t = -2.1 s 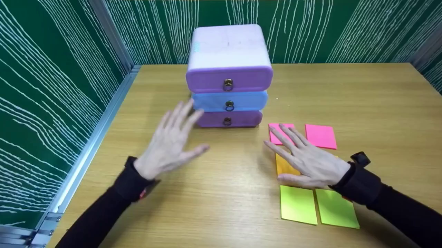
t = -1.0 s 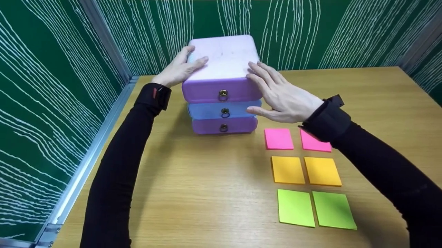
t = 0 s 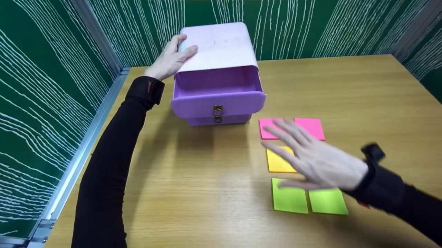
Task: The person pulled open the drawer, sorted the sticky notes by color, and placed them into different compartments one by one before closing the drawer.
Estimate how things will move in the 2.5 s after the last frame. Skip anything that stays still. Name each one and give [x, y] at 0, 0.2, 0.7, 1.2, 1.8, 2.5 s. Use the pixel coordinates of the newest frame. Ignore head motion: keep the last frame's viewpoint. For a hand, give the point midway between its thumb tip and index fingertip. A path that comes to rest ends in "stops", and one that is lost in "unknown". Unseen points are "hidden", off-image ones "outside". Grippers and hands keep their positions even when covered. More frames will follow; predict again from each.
green sticky note pad: [289, 196] [289, 196] [287, 199] [283, 180] [221, 83] [200, 84]
right hand: [279, 162] [292, 190] [292, 205] [288, 181] [230, 86] [208, 79]

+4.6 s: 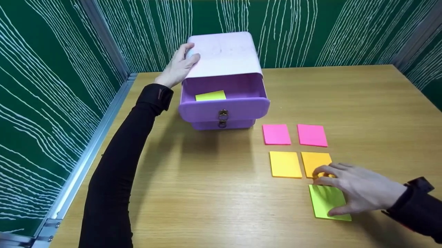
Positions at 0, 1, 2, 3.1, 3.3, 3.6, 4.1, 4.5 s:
green sticky note pad: [329, 202] [329, 203] [323, 198] [311, 154] [289, 95] [239, 72] [232, 80] [232, 91]
right hand: [327, 198] [332, 204] [325, 205] [319, 154] [298, 99] [248, 73] [238, 81] [238, 82]

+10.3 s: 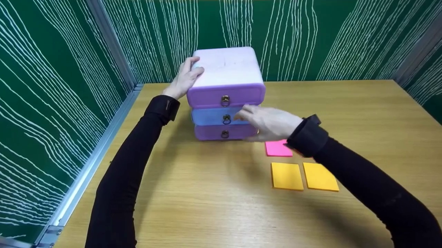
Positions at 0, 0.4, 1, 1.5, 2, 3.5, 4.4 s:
purple drawer: [226, 96] [226, 96] [226, 96] [227, 107] [227, 106] [226, 96] [226, 96]
blue drawer: [226, 116] [226, 116] [227, 118] [228, 128] [227, 125] [227, 119] [227, 133]
right hand: [250, 130] [241, 134] [241, 139] [242, 148] [238, 131] [236, 115] [233, 132]

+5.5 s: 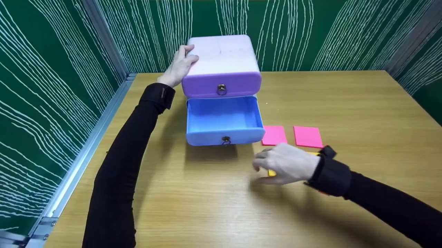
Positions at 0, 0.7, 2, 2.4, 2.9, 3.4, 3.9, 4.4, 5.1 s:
orange sticky note pad: [280, 167] [282, 165] [209, 111] [208, 122] stops
orange sticky note pad: [314, 155] [314, 155] [314, 155] [314, 155] [314, 155] [314, 155] [309, 166] [298, 158] [250, 113]
right hand: [268, 175] [293, 168] [225, 116] [221, 121] [260, 123] [324, 169] [323, 174] [312, 159] [263, 114]

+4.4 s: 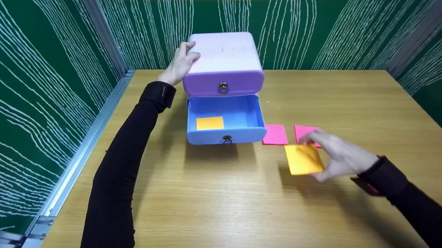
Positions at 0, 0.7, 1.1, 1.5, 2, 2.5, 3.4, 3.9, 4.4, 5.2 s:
blue drawer: [227, 133] [227, 133] [227, 133] [227, 133] [227, 133] [227, 133] [227, 133] [224, 107] stops
orange sticky note pad: [304, 159] [254, 112] [243, 111] [242, 113] [240, 123] [240, 123] [240, 123] hidden hidden hidden
right hand: [314, 159] [265, 113] [255, 112] [255, 115] [257, 113] [277, 116] [254, 160] [242, 130] [235, 135] [230, 138]

